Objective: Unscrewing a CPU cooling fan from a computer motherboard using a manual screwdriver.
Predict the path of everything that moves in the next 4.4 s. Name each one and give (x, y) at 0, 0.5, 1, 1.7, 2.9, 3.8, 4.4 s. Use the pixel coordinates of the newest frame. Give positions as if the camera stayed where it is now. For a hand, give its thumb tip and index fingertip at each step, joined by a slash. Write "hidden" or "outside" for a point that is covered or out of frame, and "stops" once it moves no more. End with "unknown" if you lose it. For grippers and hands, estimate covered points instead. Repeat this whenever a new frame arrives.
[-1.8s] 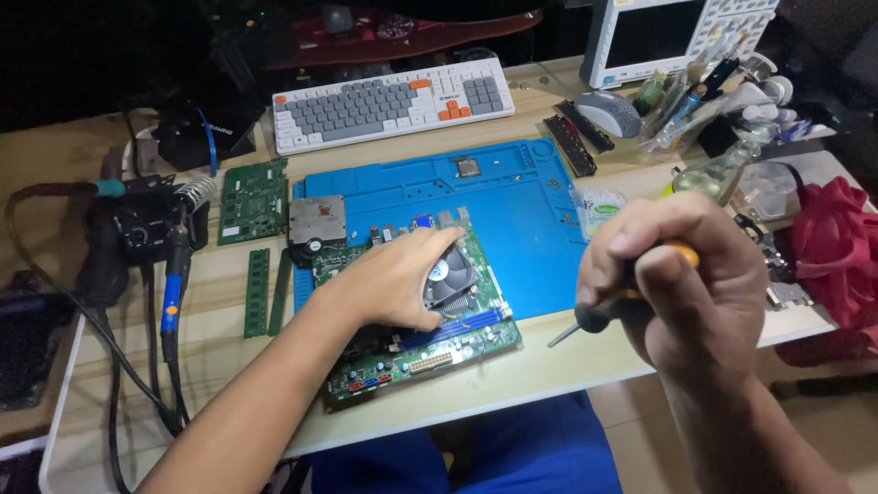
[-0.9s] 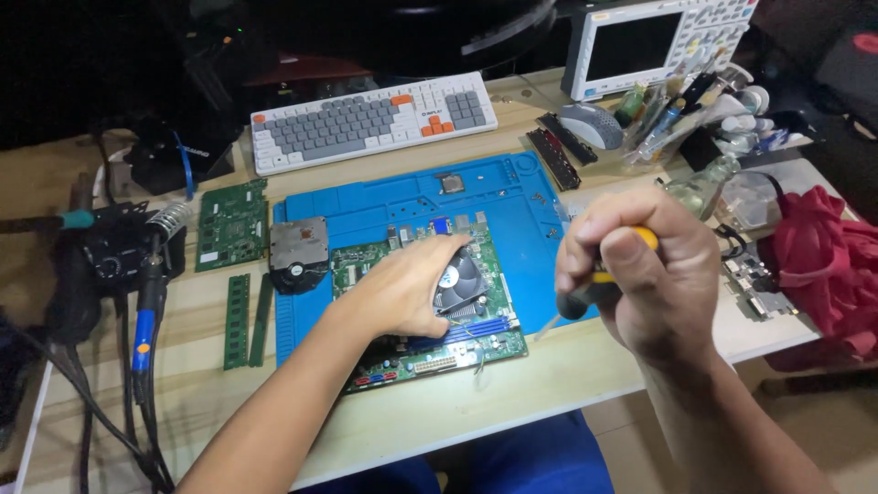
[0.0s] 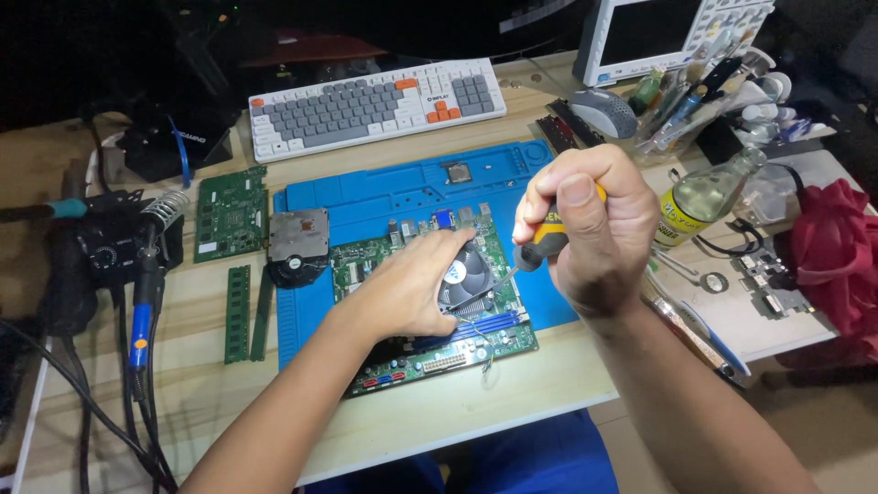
black and yellow screwdriver: (540, 247) (535, 265) (535, 264) (515, 251) (507, 285) (516, 279) (494, 301)
left hand: (457, 326)/(472, 231) (470, 315)/(497, 259) (502, 290)/(504, 285) (457, 335)/(443, 236) (460, 358)/(430, 260) (464, 363)/(431, 263) (465, 362)/(425, 255)
right hand: (568, 181)/(544, 192) (546, 239)/(513, 250) (545, 216)/(518, 234) (498, 248)/(498, 226) (520, 287)/(497, 279) (497, 281)/(497, 226) (501, 314)/(493, 251)

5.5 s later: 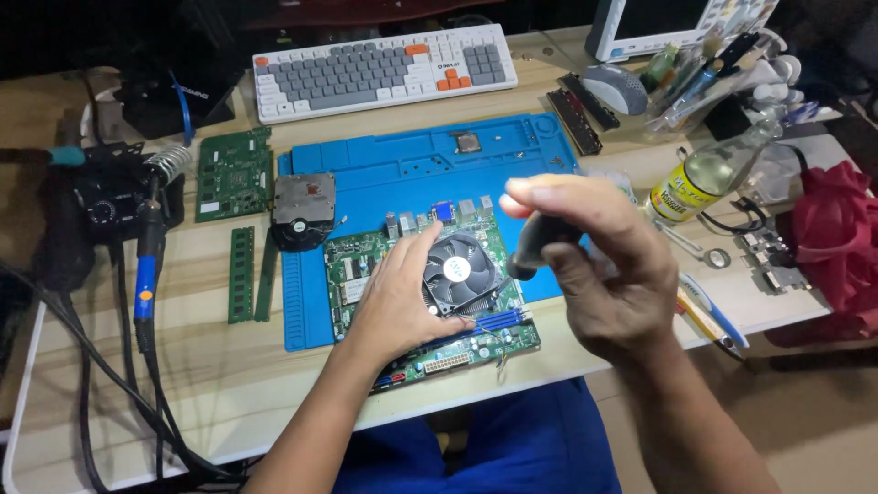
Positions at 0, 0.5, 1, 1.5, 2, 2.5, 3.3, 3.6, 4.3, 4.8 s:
black and yellow screwdriver: (532, 250) (548, 247) (544, 228) (552, 230) (539, 246) (546, 242) (520, 244) (529, 249) (514, 221) (538, 230)
left hand: (474, 328)/(438, 222) (474, 327)/(437, 223) (473, 328)/(438, 224) (473, 329)/(438, 225) (474, 326)/(439, 222) (474, 329)/(438, 224) (471, 335)/(436, 220) (503, 309)/(506, 261) (499, 281)/(500, 292) (502, 284)/(497, 297)
right hand: (548, 246)/(532, 201) (553, 218)/(551, 196) (500, 212)/(519, 180) (511, 230)/(525, 196) (499, 257)/(517, 203) (547, 233)/(529, 192) (490, 243)/(505, 195) (551, 234)/(519, 181) (501, 209)/(471, 220) (517, 198)/(487, 211)

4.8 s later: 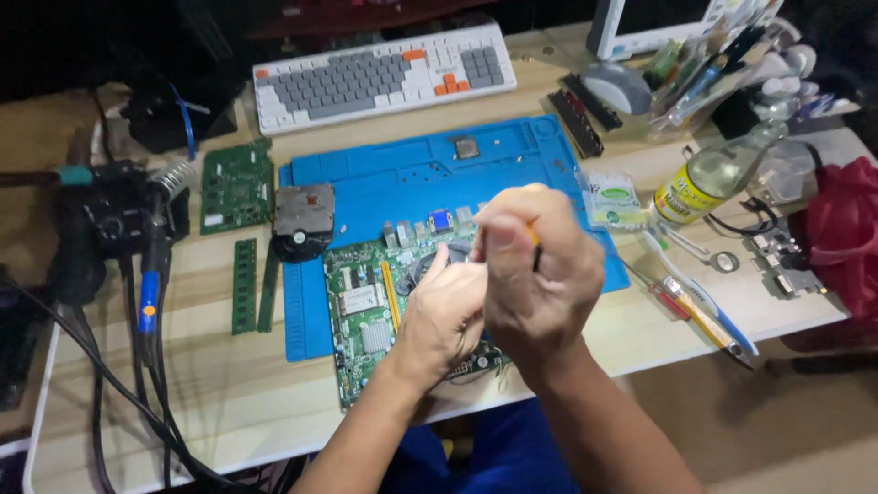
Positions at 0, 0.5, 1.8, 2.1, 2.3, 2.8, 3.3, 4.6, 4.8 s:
black and yellow screwdriver: (521, 247) hidden (501, 259) (493, 274) (492, 263) (514, 256) (511, 261) (507, 259) (519, 248)
left hand: (499, 295)/(495, 307) (490, 300)/(496, 308) (505, 297)/(508, 289) (502, 292)/(506, 293) (507, 295)/(506, 294) (510, 300)/(498, 303) (509, 299)/(495, 303) (496, 332)/(473, 252) (491, 327)/(472, 253)
right hand: (497, 217)/(472, 228) (504, 216)/(483, 206) (506, 242)/(466, 213) (509, 224)/(481, 233) (514, 232)/(477, 208) (496, 259)/(496, 204) (503, 274)/(494, 221) (503, 220)/(485, 253) (524, 215)/(499, 246)

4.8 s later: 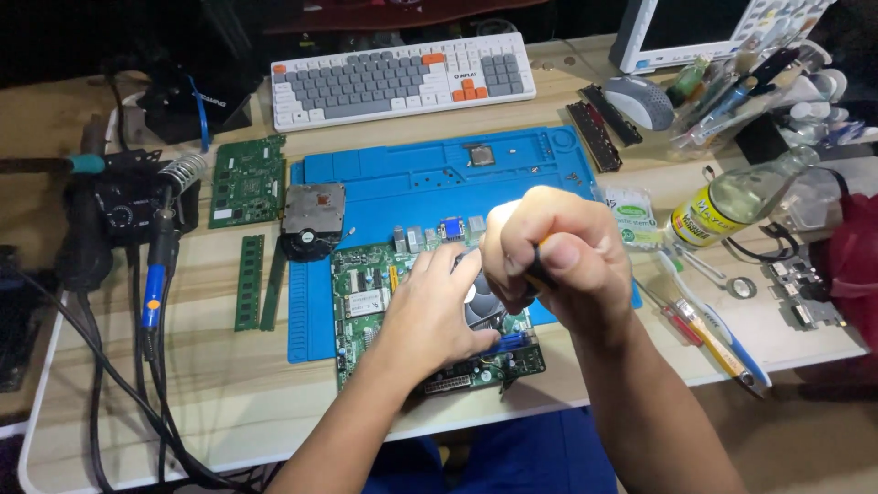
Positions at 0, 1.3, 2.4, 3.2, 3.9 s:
black and yellow screwdriver: (535, 272) (661, 428) (563, 400) (585, 422) (549, 436)
left hand: (495, 338)/(480, 261) (420, 294)/(417, 245) (365, 311)/(322, 278) (343, 366)/(313, 322) (364, 388)/(341, 339)
right hand: (543, 239)/(513, 266) (635, 347)/(604, 353) (534, 391)/(551, 345) (572, 360)/(564, 330) (516, 370)/(511, 366)

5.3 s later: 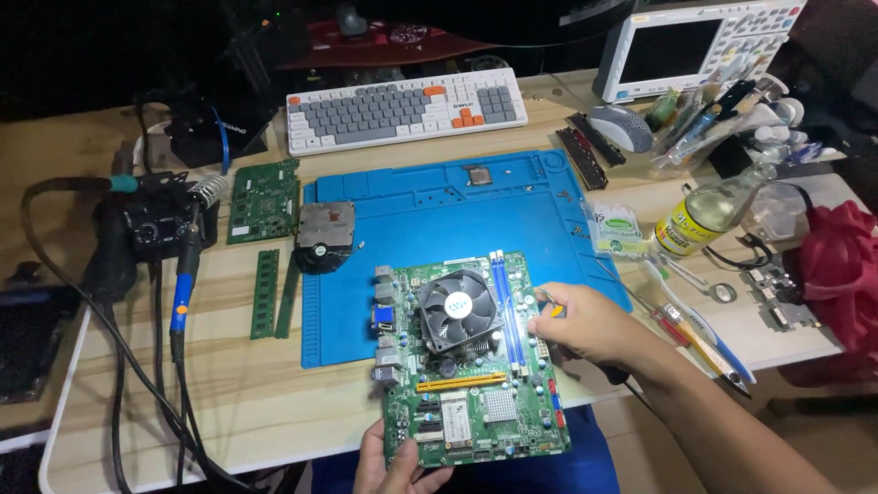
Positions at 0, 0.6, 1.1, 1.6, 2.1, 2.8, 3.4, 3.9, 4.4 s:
black and yellow screwdriver: (556, 312) (544, 305) (538, 298) (543, 294) (598, 338) (417, 298) (394, 305) (401, 284) (395, 280)
green motherboard with CPU fan: (466, 360) (462, 349) (462, 341) (463, 337) (458, 343) stops
left hand: (410, 438)/(401, 417) (407, 426)/(404, 407) (398, 413)/(386, 394) (405, 410)/(392, 391) (371, 391)/(371, 385) (426, 322)/(434, 312) (427, 323)/(424, 309) (428, 358)/(415, 297) (422, 357)/(413, 289)
right hand: (528, 326)/(527, 309) (524, 311)/(523, 281) (523, 307)/(521, 283) (518, 303)/(527, 259) (671, 284)/(627, 291) (412, 230)/(394, 250) (369, 249)/(369, 301) (401, 255)/(390, 289) (400, 247)/(393, 280)

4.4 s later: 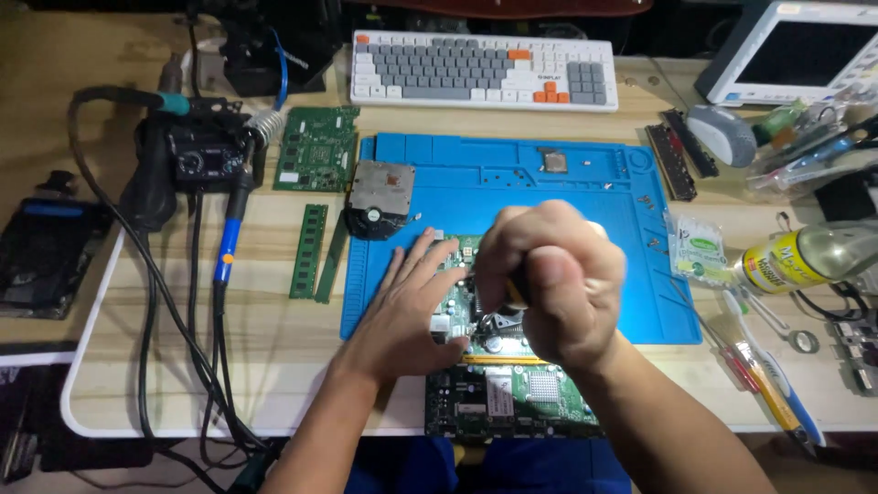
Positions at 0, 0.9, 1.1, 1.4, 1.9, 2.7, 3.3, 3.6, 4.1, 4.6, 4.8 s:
black and yellow screwdriver: (516, 288) (520, 280) (520, 275) (520, 266) (689, 208) (646, 216) (623, 220) (618, 209) (603, 218) (664, 224) (716, 293)
left hand: (470, 351)/(471, 276) (526, 338)/(503, 289) (523, 336)/(502, 287) (526, 331)/(507, 261) (552, 348)/(550, 239) (567, 331)/(556, 259) (564, 348)/(552, 267) (555, 341)/(548, 270) (553, 350)/(550, 266) (535, 341)/(553, 259) (537, 340)/(553, 256)
right hand: (542, 254)/(502, 283) (522, 235)/(489, 279) (514, 238)/(483, 281) (550, 243)/(472, 247) (730, 162)/(655, 179) (660, 170)/(598, 199) (605, 156)/(573, 204) (632, 144)/(584, 191) (612, 153)/(577, 184) (703, 166)/(635, 198) (780, 239)/(687, 269)

